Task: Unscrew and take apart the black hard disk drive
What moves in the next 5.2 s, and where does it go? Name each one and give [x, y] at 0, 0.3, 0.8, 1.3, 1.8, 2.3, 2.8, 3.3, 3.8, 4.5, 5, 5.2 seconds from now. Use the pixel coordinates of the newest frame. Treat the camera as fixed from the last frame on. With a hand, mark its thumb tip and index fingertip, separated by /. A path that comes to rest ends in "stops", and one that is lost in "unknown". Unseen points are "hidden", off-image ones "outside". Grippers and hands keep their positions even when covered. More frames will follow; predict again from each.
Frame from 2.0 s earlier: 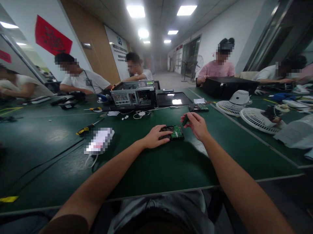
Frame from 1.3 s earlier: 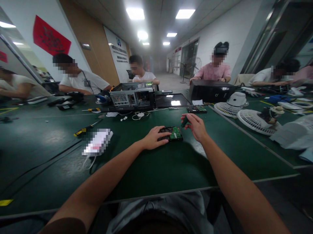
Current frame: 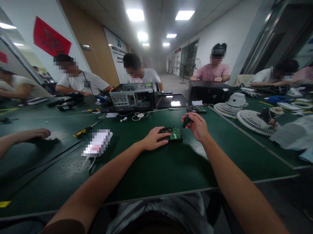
right hand: [190, 115]/[187, 114] [190, 115]/[186, 115] [190, 115]/[187, 116] [189, 116]/[185, 117] [190, 115]/[186, 117] [192, 114]/[186, 119] [188, 116]/[185, 119] [189, 116]/[185, 120] [188, 117]/[185, 122] [188, 116]/[182, 118] stops

